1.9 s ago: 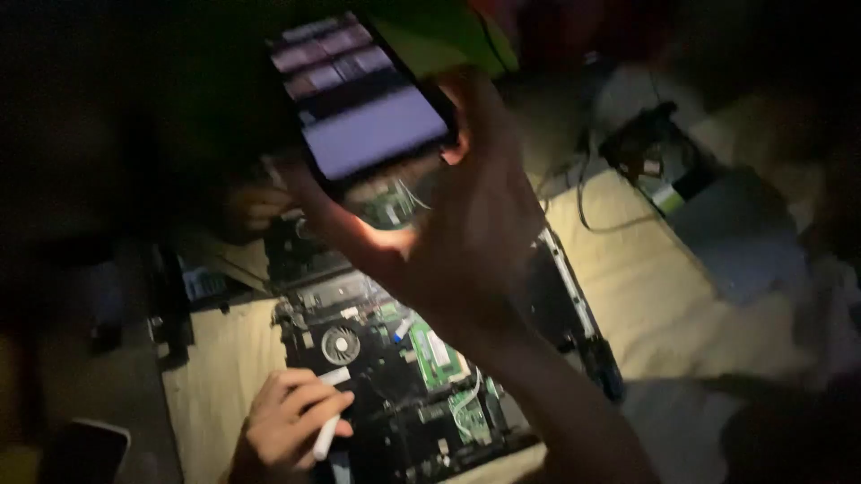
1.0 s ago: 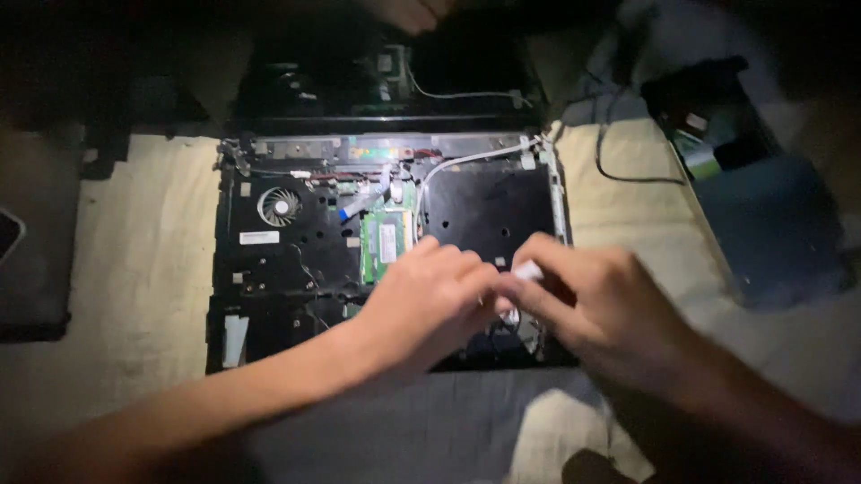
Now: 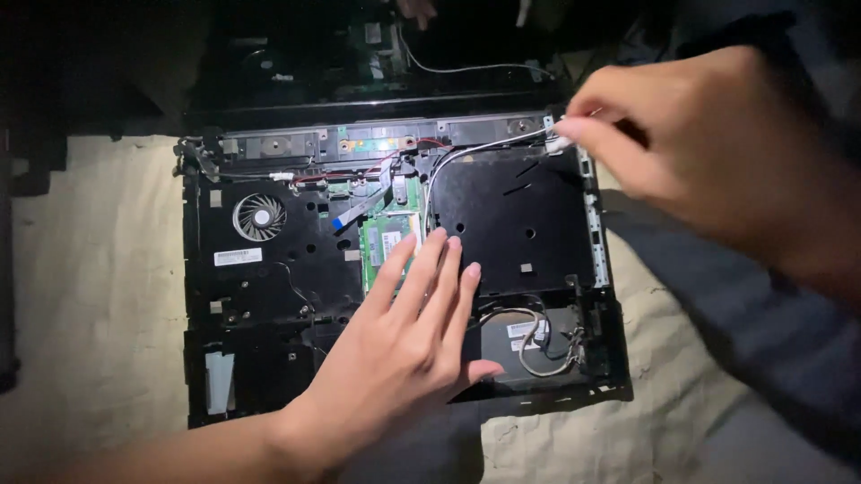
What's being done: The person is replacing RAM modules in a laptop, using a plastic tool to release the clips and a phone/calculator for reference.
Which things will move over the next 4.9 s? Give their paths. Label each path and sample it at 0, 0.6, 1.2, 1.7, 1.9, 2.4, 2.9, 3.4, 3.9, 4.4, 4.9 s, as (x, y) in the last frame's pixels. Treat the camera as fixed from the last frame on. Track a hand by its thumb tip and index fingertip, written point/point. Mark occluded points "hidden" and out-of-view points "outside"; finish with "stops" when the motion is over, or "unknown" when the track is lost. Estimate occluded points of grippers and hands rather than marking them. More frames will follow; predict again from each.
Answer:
white pen-shaped plastic tool: (612, 128) (609, 128) (618, 136) (604, 169) (602, 168) (591, 166) (580, 161) (443, 354) (432, 400) (513, 329) (543, 310)
black Casio scientific calculator: outside outside outside outside outside outside outside outside outside (33, 323) (67, 328)
left hand: (509, 370)/(470, 267) (504, 355)/(473, 265) (501, 354)/(471, 266) (498, 350)/(467, 264) (499, 349)/(469, 263) (496, 351)/(469, 265) (500, 379)/(466, 267) outside (7, 382)/outside (146, 342)/outside (97, 373)/(42, 312)
right hand: (567, 130)/(573, 128) (552, 135)/(573, 133) (576, 134)/(585, 116) (567, 158)/(568, 147) (564, 157)/(566, 142) (554, 159)/(560, 138) (544, 148)/(551, 145) (458, 385)/(447, 363) (440, 418)/(417, 387) (509, 358)/(482, 312) (536, 342)/(515, 286)

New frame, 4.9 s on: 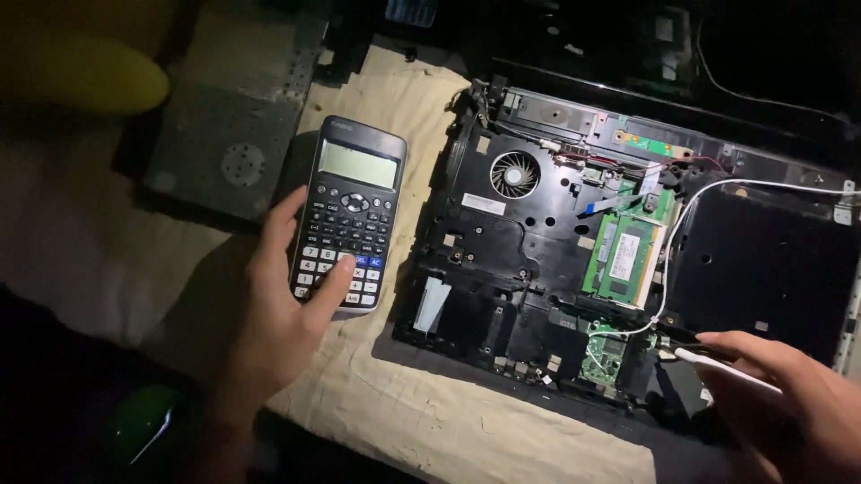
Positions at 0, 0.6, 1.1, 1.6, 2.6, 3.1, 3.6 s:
white pen-shaped plastic tool: (733, 372) (720, 379) (751, 373) (755, 376) (782, 359) outside outside
black Casio scientific calculator: (348, 218) (357, 219) (360, 220) (367, 225) (369, 225) stops
left hand: (351, 263)/(314, 194) (362, 310)/(314, 190) (372, 307)/(313, 194) (344, 232)/(336, 196) (364, 211)/(333, 191) (335, 296)/(328, 266) (366, 369)/(370, 295)
right hand: (707, 400)/(707, 336) (706, 425)/(698, 335) (722, 386)/(726, 331) (722, 393)/(730, 334) (765, 367)/(767, 328) unknown

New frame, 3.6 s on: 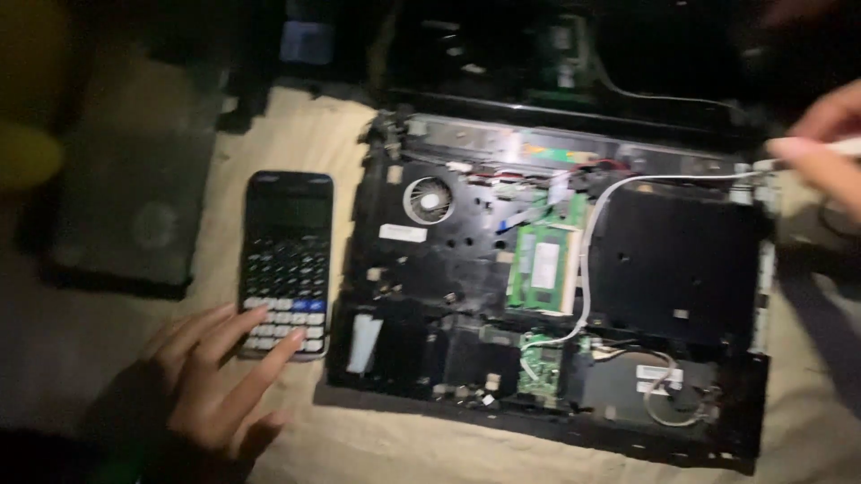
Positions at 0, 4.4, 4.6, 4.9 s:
left hand: (287, 423)/(296, 339) (330, 326)/(308, 269) (328, 306)/(301, 254) (293, 309)/(221, 234)

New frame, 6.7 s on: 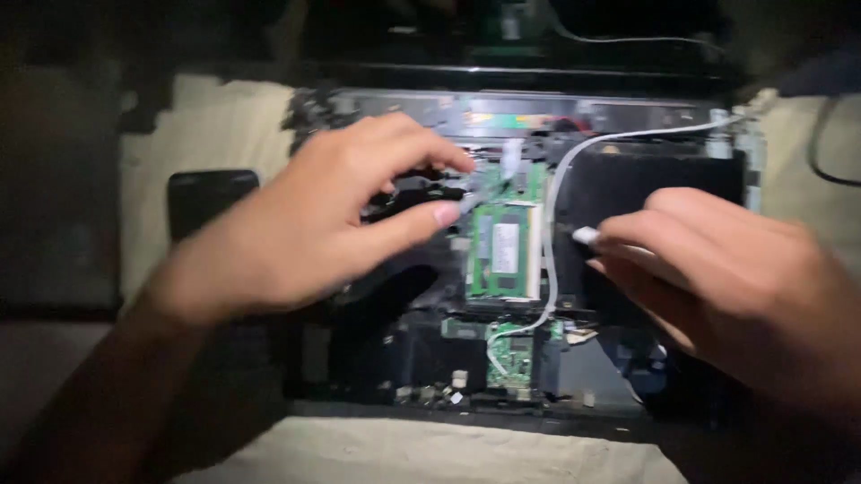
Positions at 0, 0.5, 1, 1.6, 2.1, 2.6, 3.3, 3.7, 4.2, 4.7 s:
black Casio scientific calculator: (215, 222) (215, 222) (215, 222) (215, 222) (215, 222) (205, 277) (211, 275) (210, 273) (181, 281) (169, 291)
left hand: (453, 212)/(472, 175) (191, 177)/(170, 143) (198, 169)/(181, 128) (205, 169)/(187, 132) (144, 157)/(149, 123) (133, 166)/(142, 122) (132, 174)/(139, 122) (126, 174)/(139, 120) (90, 186)/(114, 149) (63, 194)/(103, 180)
right hand: (608, 265)/(608, 243) (543, 388)/(511, 340) (225, 424)/(254, 400) (220, 427)/(212, 402) (272, 409)/(280, 373) (194, 416)/(229, 385) (288, 440)/(305, 408) (287, 438)/(317, 410) (291, 433)/(333, 412) (272, 419)/(331, 394)

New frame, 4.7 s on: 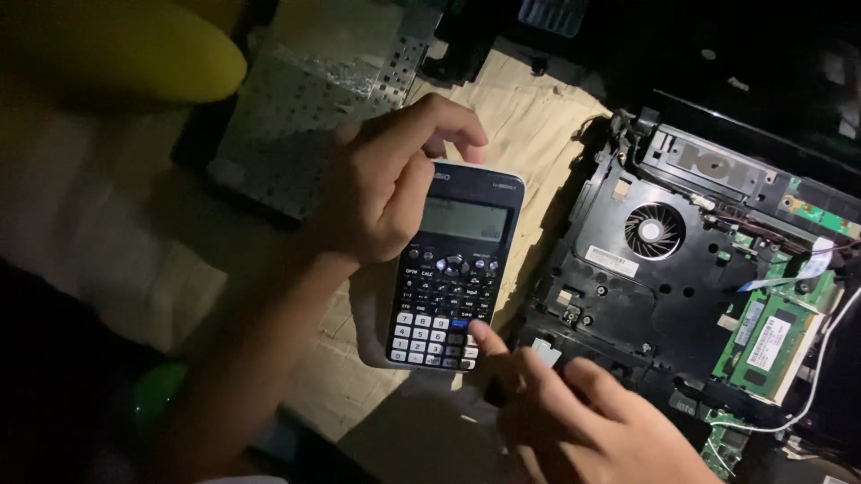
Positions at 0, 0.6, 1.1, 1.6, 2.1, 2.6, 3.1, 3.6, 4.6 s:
black Casio scientific calculator: (455, 269) (452, 275) (471, 274) (476, 274) (468, 284) stops
left hand: (427, 148)/(468, 148) (423, 154)/(467, 151) (465, 213)/(503, 187) (480, 231)/(521, 186) (478, 261)/(533, 194) (469, 267)/(518, 199) (473, 266)/(528, 201) (471, 264)/(527, 201) (483, 270)/(525, 196)
right hand: (498, 426)/(542, 418) (492, 408)/(537, 408) (508, 405)/(542, 411) (511, 411)/(548, 417) (512, 408)/(547, 414) (488, 427)/(514, 405) (485, 420)/(490, 366) (488, 427)/(501, 376) (488, 422)/(492, 372)

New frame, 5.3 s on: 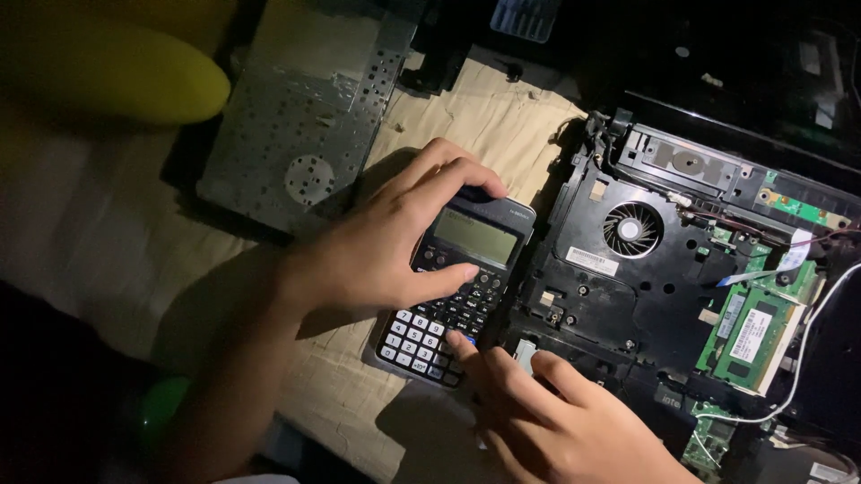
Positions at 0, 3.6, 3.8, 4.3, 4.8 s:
black Casio scientific calculator: (453, 289) (497, 280) stops
left hand: (467, 269)/(499, 207) (562, 251)/(550, 141) (668, 294)/(668, 181) (801, 468)/(842, 344) (796, 449)/(846, 345)

